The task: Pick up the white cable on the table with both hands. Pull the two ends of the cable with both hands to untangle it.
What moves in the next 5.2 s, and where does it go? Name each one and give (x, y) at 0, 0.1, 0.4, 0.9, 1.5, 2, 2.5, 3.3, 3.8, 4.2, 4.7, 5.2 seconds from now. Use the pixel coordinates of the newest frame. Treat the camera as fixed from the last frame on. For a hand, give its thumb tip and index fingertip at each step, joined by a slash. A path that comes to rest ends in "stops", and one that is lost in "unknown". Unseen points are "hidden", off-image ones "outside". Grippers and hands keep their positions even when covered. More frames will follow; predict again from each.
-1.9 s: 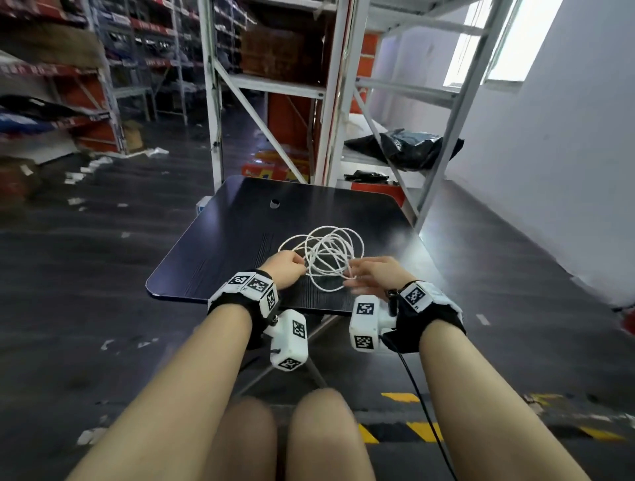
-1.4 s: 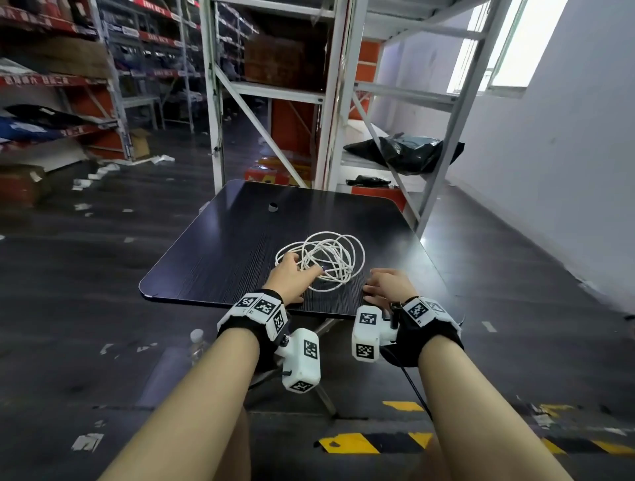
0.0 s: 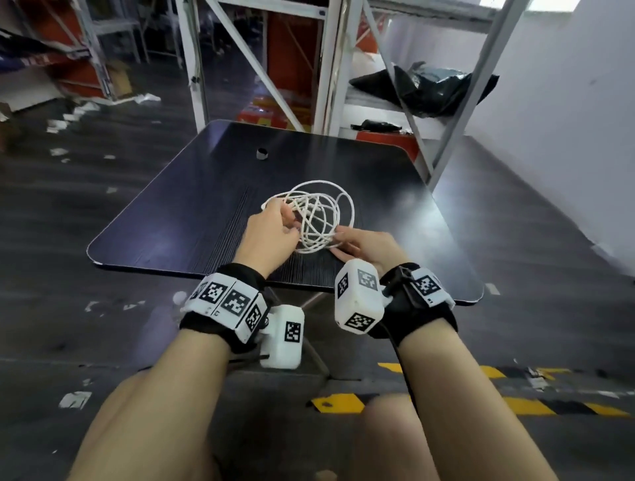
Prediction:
white cable: (316, 216) (315, 219) (325, 225) (317, 219) (311, 214) (317, 216) (319, 212) (305, 229) (311, 233) (313, 229) (301, 230) (299, 228)
left hand: (296, 226)/(295, 217) (298, 238)/(302, 236) (321, 245)/(314, 247) (322, 225)/(313, 231) (266, 183)/(271, 195) (269, 202)/(280, 190) (289, 226)/(300, 234) (271, 201)/(265, 171) (292, 225)/(293, 227) (285, 211)/(288, 219) (285, 204)/(287, 210) (284, 200)/(288, 204)
right hand: (336, 237)/(329, 230) (338, 245)/(334, 238) (356, 237)/(353, 232) (318, 213)/(326, 210) (343, 208)/(340, 202) (354, 207)/(350, 209) (349, 216)/(350, 204) (335, 223)/(337, 211) (343, 217)/(341, 207) (338, 210)/(337, 182) (315, 220)/(293, 217) (309, 233)/(302, 236)

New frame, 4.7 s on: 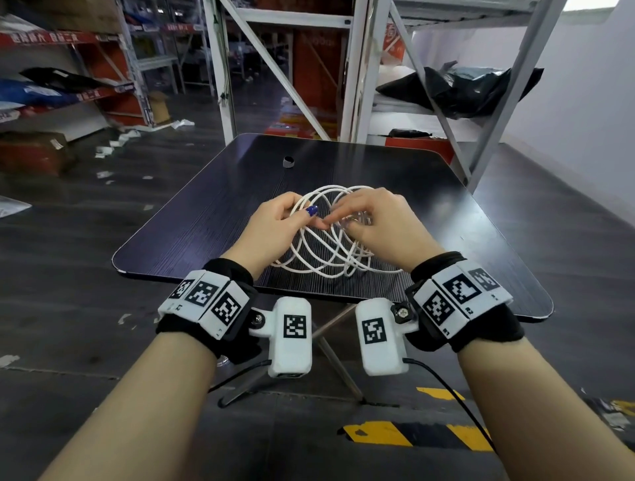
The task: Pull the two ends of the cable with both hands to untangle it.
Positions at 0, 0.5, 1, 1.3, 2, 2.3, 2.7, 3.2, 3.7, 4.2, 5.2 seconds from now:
white cable: (332, 234) (330, 232) (328, 233) (338, 234) (346, 236) (340, 232) (310, 220) (302, 211) (289, 209) (281, 205) (308, 218)
left hand: (314, 205)/(317, 212) (313, 201)/(318, 206) (313, 201)/(314, 210) (327, 216)/(326, 225) (332, 238)/(322, 233) (306, 218)/(295, 230) (258, 207)/(255, 213) (238, 205)/(239, 211) (228, 201)/(231, 208) (228, 194)/(226, 198) (262, 192)/(270, 179)
right hand: (348, 223)/(323, 220) (342, 237)/(334, 241) (350, 235)/(336, 234) (348, 226)/(342, 226) (374, 179)/(368, 190) (397, 171)/(378, 187) (418, 189)/(403, 183) (410, 186)/(405, 189) (405, 199)/(395, 202) (392, 209)/(382, 204) (372, 211)/(369, 210)

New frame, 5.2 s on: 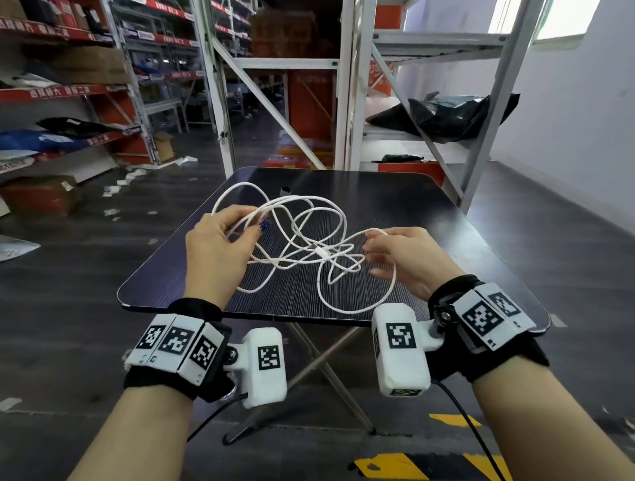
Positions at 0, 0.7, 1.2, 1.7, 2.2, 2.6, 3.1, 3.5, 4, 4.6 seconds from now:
white cable: (303, 245) (305, 236) (324, 262) (342, 276) (349, 279) (337, 273) (329, 270) (315, 267) (316, 272) (286, 267)
left hand: (258, 223)/(265, 210) (265, 218)/(270, 209) (296, 244)/(305, 239) (327, 285)/(327, 287) (335, 302)/(339, 308) (307, 279)/(309, 282) (272, 262)/(282, 259) (259, 258)/(267, 256) (255, 252)/(269, 246) (224, 241)/(236, 232)
right hand: (364, 235)/(361, 234) (355, 223)/(348, 225) (384, 222)/(377, 227) (330, 244)/(335, 215) (326, 228)/(329, 203) (354, 196)/(357, 199) (384, 190)/(375, 227) (398, 211)/(396, 211) (403, 221)/(402, 210) (364, 244)/(366, 258)

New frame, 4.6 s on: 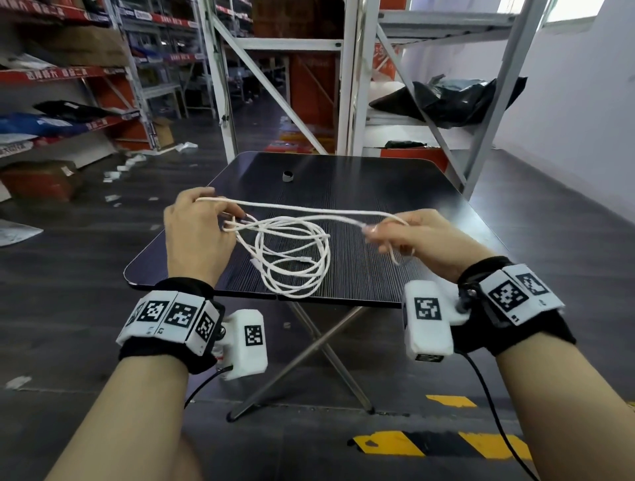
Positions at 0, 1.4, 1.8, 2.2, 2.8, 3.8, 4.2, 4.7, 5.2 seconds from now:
white cable: (290, 248) (290, 246) (293, 245) (292, 248) (298, 238) (315, 245) (305, 238) (284, 237) (301, 232)
left hand: (229, 222)/(241, 213) (220, 238)/(240, 236) (232, 238)/(250, 226) (233, 235)/(255, 224) (257, 226)/(270, 222) (290, 236)/(294, 244) (269, 236)/(272, 218) (217, 227)/(236, 223) (269, 218)/(274, 232)
right hand: (368, 225)/(369, 239) (415, 180)/(428, 178) (401, 217)/(417, 201) (351, 226)/(352, 215) (400, 200)/(398, 206) (351, 161)/(352, 174) (421, 153)/(406, 167) (483, 177)/(467, 186) (357, 202)/(346, 159)

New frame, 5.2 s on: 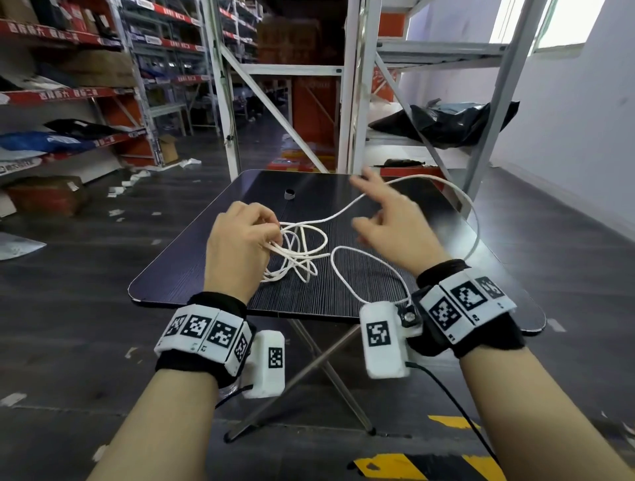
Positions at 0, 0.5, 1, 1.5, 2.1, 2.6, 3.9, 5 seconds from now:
white cable: (303, 250) (310, 246) (313, 234) (323, 246) (317, 249) (314, 263) (304, 241) (294, 254)
left hand: (271, 236)/(276, 250) (262, 240)/(270, 248) (237, 235)/(249, 238) (239, 249)/(250, 248) (254, 207)/(270, 189) (307, 233)/(306, 217) (194, 205)/(192, 221) (229, 188)/(227, 202)
right hand: (357, 221)/(346, 180) (350, 218)/(351, 220) (397, 197)/(394, 206) (428, 202)/(427, 209) (388, 200)/(387, 210) (359, 206)/(358, 212) (495, 224)/(494, 223) (317, 225)/(312, 212)

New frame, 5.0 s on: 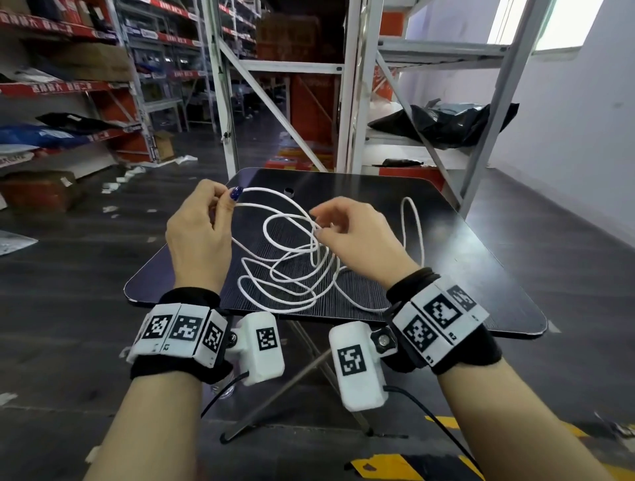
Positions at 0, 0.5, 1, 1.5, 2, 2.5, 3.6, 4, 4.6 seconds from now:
white cable: (296, 255) (289, 258) (290, 256) (303, 261) (287, 253) (298, 237) (325, 260) (320, 254) (320, 250)
left hand: (230, 187)/(229, 201) (179, 182)/(182, 194) (163, 198)/(164, 198) (192, 203)/(195, 203) (175, 188)/(182, 190) (224, 194)/(231, 194) (270, 215)/(298, 212) (258, 222)/(271, 197) (274, 227)/(281, 222)
right hand: (320, 226)/(314, 212) (331, 263)/(334, 268) (406, 199)/(404, 190) (383, 287)/(391, 253) (375, 253)/(386, 254) (350, 209)/(362, 203) (342, 237)/(340, 243) (363, 230)/(359, 241) (323, 239)/(322, 239)

